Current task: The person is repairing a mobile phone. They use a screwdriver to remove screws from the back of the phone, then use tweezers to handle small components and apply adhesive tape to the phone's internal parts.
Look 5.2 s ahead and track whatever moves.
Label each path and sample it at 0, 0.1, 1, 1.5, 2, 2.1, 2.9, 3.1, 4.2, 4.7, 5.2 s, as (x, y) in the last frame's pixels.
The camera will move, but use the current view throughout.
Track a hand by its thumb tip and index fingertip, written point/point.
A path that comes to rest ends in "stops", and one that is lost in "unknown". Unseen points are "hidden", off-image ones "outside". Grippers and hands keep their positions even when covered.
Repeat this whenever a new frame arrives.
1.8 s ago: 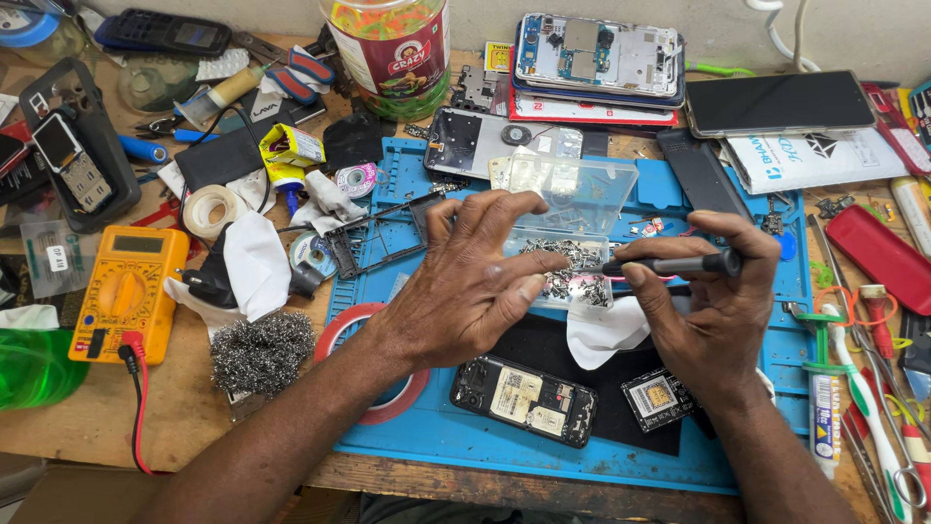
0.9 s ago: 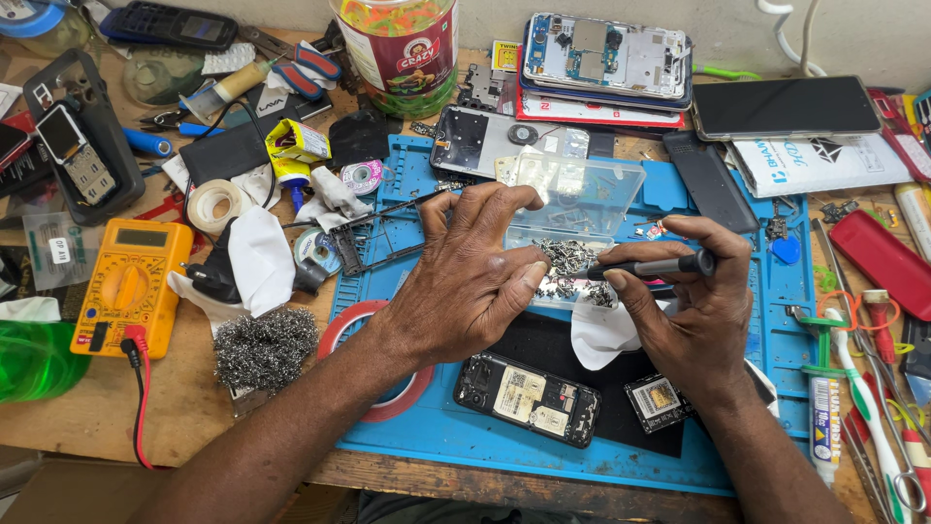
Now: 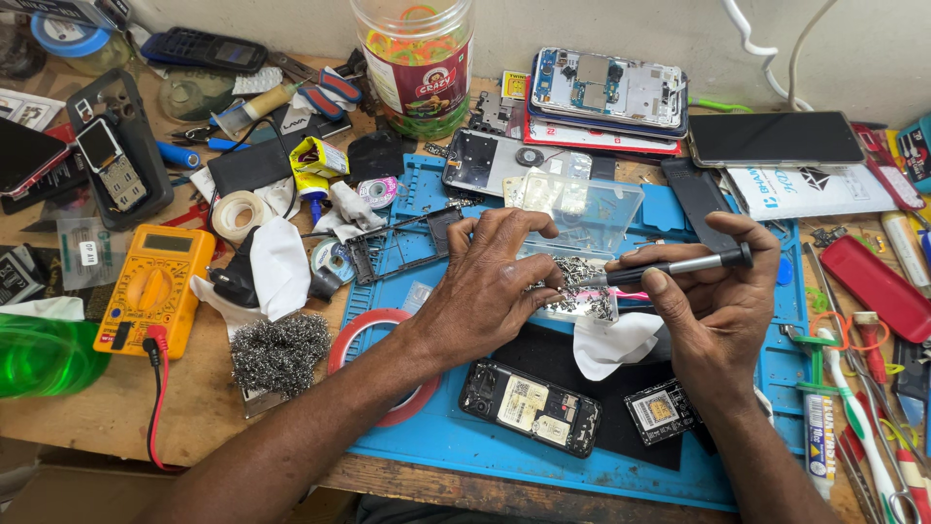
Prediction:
precision screwdriver: (675, 266) (678, 264) (678, 259) (680, 258) (676, 258) (675, 259) (670, 275) (689, 268) (630, 465) (609, 451) (566, 451)
small black mobile phone: (529, 408) (529, 408) (529, 408) (529, 408) (529, 408) (529, 408) (529, 408) (529, 408) (549, 408) (546, 407) (541, 403)
left hand: (557, 309)/(552, 292) (557, 304)/(550, 291) (557, 303)/(559, 278) (549, 296)/(552, 273) (564, 307)/(557, 292) (564, 305)/(555, 292) (559, 307)/(552, 294) (557, 305)/(553, 284) (511, 438)/(548, 388) (509, 436)/(548, 386) (509, 417)/(544, 377)
right hand: (652, 274)/(708, 221) (655, 270)/(711, 218) (659, 266)/(711, 213) (661, 264)/(713, 212) (659, 264)/(708, 214) (657, 263)/(709, 214) (638, 277)/(703, 257) (657, 272)/(725, 253) (599, 457)/(667, 446) (580, 450)/(629, 427) (565, 466)/(563, 426)

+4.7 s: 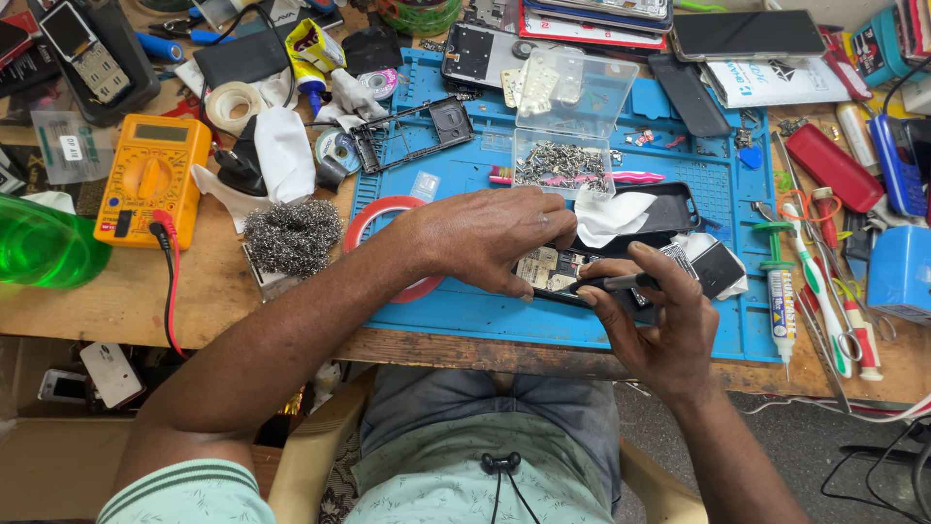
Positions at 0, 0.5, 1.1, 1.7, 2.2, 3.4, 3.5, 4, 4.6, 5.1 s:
precision screwdriver: (618, 281) (585, 272) (577, 274) (712, 282) (632, 283) (841, 249) (846, 223) (705, 79) (640, 130) (642, 129)
small black mobile phone: (553, 272) (547, 271) (546, 272) (556, 274) (586, 262) (542, 281) (532, 277) (541, 275) (543, 280) (548, 275)
left hand: (521, 298)/(557, 245) (519, 284)/(552, 241) (523, 293)/(553, 245) (522, 300)/(561, 246) (549, 268)/(599, 199) (498, 246)/(512, 195) (486, 253)/(504, 205) (511, 237)/(527, 206) (521, 247)/(529, 220) (536, 261)/(527, 218)
right hand: (589, 293)/(639, 248) (582, 293)/(584, 241) (567, 292)/(565, 242) (676, 262)/(730, 238) (592, 306)/(594, 288) (907, 182)/(806, 200) outside/(835, 176) (682, 86)/(697, 72) (608, 143)/(653, 82) (610, 145)/(651, 89)

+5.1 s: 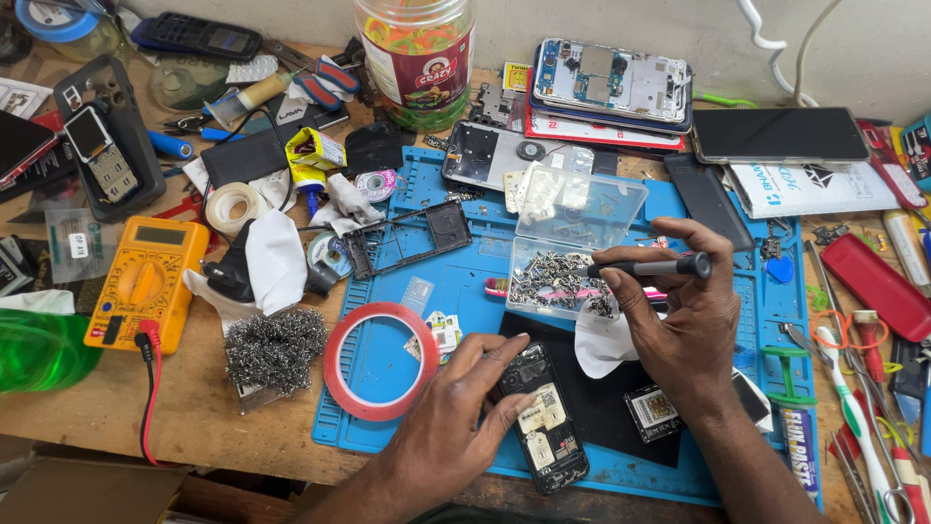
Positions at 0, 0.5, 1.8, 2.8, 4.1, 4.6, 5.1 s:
precision screwdriver: (646, 268) (674, 261) (676, 268) (680, 274) (638, 400) (584, 380) (559, 368)
small black mobile phone: (538, 415) (540, 420) (540, 420) (540, 420) (547, 433) stops
left hand: (524, 403)/(519, 344) (529, 301)/(542, 266) (570, 287)/(575, 243) (565, 290)/(560, 269) (496, 448)/(519, 358) (500, 442)/(512, 363) (501, 441)/(513, 364)
right hand: (611, 278)/(656, 228) (641, 263)/(692, 219) (638, 273)/(692, 227) (639, 281)/(713, 226) (598, 390)/(682, 336) (557, 380)/(596, 335) (536, 380)/(554, 319)

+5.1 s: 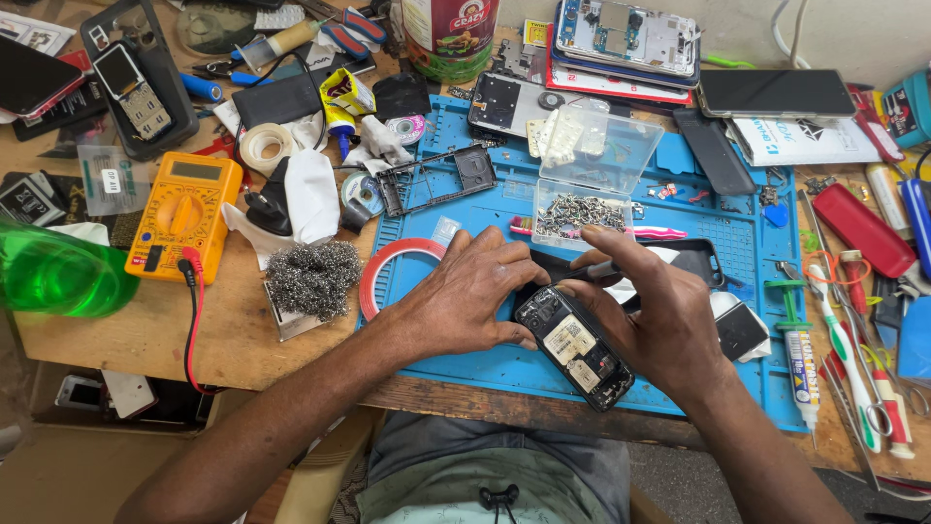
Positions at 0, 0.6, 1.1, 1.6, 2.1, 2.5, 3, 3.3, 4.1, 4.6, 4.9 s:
precision screwdriver: (596, 271) (580, 262) (580, 257) (576, 264) (717, 304) (759, 277) (756, 306) stops
small black mobile phone: (573, 345) (573, 344) (574, 344) (574, 347) (577, 356) (594, 358) (610, 349) (613, 353) (594, 347) (594, 344) (574, 343)
left hand: (532, 357)/(542, 288) (531, 354)/(541, 288) (531, 353)/(538, 289) (530, 355)/(540, 289) (540, 356)/(546, 291) (546, 322)/(556, 304) (574, 316)/(582, 294) (568, 324)/(581, 301) (540, 317)/(548, 300) (540, 317)/(548, 302) (473, 330)/(543, 277)
right hand: (569, 293)/(592, 226) (552, 273)/(564, 210) (562, 272)/(573, 207) (559, 280)/(571, 212) (683, 313)/(798, 250) (754, 315)/(751, 279) (649, 387)/(649, 344) (653, 384)/(651, 341) (641, 392)/(657, 333) (651, 397)/(669, 332) (613, 393)/(625, 326)

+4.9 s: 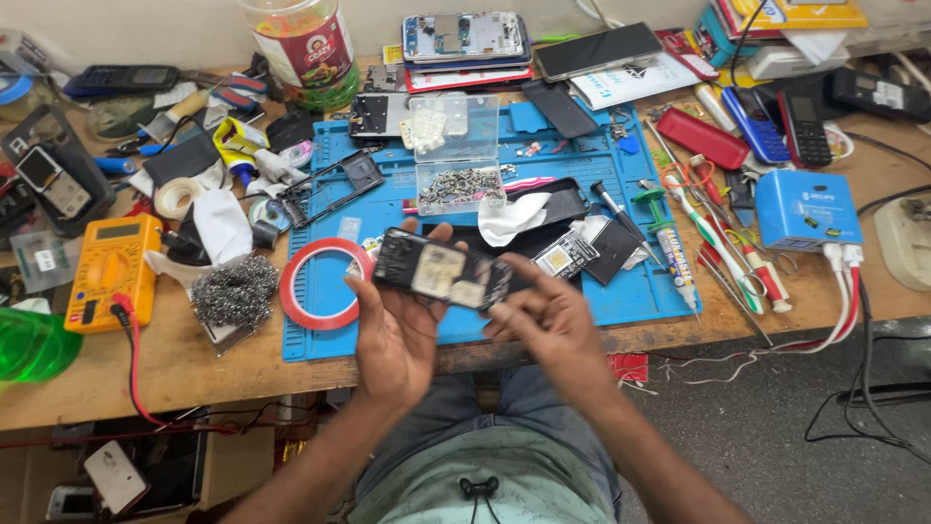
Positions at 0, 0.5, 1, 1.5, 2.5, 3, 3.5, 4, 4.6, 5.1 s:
small black mobile phone: (442, 272) (426, 278) (446, 279) (448, 282) (450, 289) (450, 284) (451, 287) (455, 291) (455, 294) (436, 290)
phone battery: (563, 258) (555, 256) (466, 283) (452, 297) (448, 308) (503, 254) (494, 279) (464, 307) (450, 312) (441, 299)
left hand: (348, 279)/(409, 229) (374, 251)/(433, 238) (407, 246)/(461, 243) (411, 247)/(461, 237) (410, 252)/(466, 245) (410, 247)/(459, 230) (413, 248)/(465, 224) (420, 249)/(474, 232) (419, 254)/(469, 232) (424, 259)/(444, 247)
right hand: (496, 310)/(501, 257) (543, 292)/(581, 235) (482, 279)/(470, 244) (465, 292)/(451, 259) (456, 325)/(452, 276) (520, 235)/(508, 222) (515, 287)/(509, 256) (478, 299)/(474, 274) (466, 305)/(460, 277) (535, 289)/(525, 240)

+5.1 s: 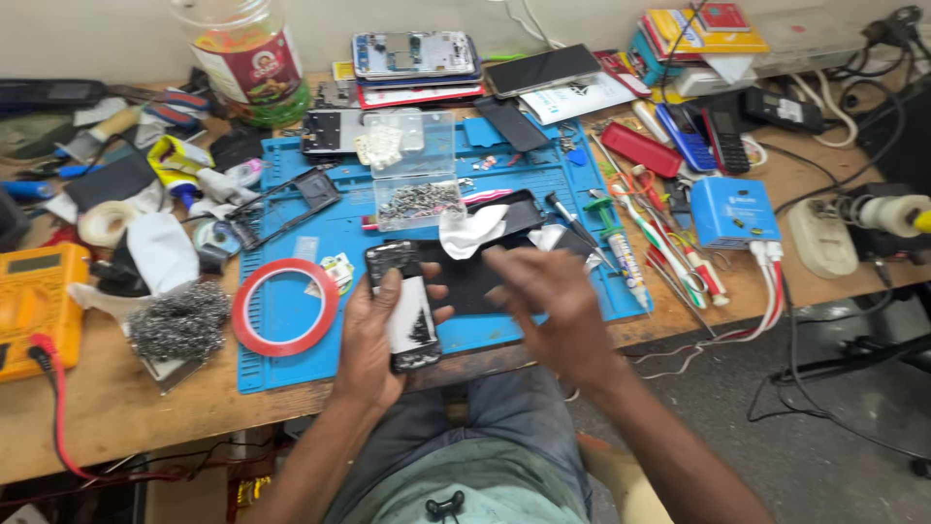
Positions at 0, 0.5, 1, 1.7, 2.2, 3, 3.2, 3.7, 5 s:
small black mobile phone: (403, 306) (391, 293) (341, 312) (391, 277) (399, 283) (432, 291) (429, 287) (426, 274) (427, 299)
phone battery: (409, 314) (398, 299) (350, 320) (398, 283) hidden hidden hidden hidden hidden
black phone back cover: (519, 217) (515, 218) (526, 247) (451, 235) (411, 274) (440, 289) (437, 287) (433, 272) (433, 303)
left hand: (390, 276)/(409, 262) (367, 260)/(380, 237) (314, 283)/(326, 252) (331, 269)/(351, 227) (390, 279)/(361, 222) (427, 287)/(420, 258) (411, 263)/(411, 244) (412, 275)/(409, 249) (422, 309)/(414, 285)
right hand: (502, 299)/(490, 252) (538, 246)/(525, 211) (536, 238)/(530, 221) (486, 275)/(487, 241) (452, 295)/(452, 281) (447, 271)/(444, 245) (447, 278)/(442, 252) (444, 292)/(435, 271) (457, 305)/(450, 277)

